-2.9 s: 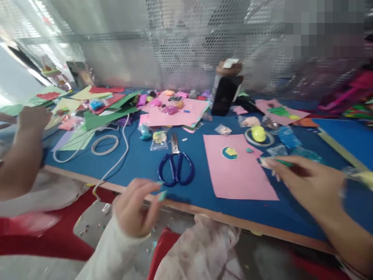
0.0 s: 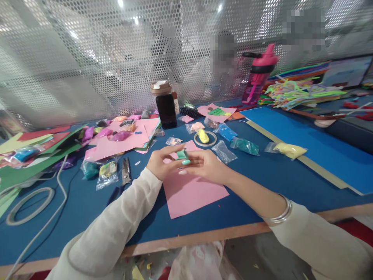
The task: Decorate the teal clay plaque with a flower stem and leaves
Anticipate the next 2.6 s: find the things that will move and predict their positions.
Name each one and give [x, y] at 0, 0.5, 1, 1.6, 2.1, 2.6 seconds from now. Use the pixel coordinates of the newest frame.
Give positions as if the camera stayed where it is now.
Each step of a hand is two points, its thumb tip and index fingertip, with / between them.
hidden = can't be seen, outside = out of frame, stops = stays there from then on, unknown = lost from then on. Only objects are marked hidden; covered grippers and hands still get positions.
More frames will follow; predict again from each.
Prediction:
mint green clay piece: [182, 155] [182, 154] [182, 158] [183, 161] [186, 163] [182, 155]
left hand: [185, 159]/[183, 146] [174, 149]/[172, 140] [177, 151]/[179, 150] [181, 157]/[182, 155] [191, 172]/[189, 168] [179, 155]/[178, 139]
right hand: [181, 173]/[176, 162] [181, 167]/[180, 167] [179, 168]/[181, 173] [178, 172]/[181, 180] [181, 169]/[181, 174] [182, 171]/[176, 164]

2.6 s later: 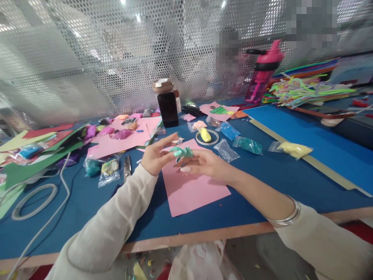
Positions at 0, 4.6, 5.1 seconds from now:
mint green clay piece: [184, 153] hidden [179, 160]

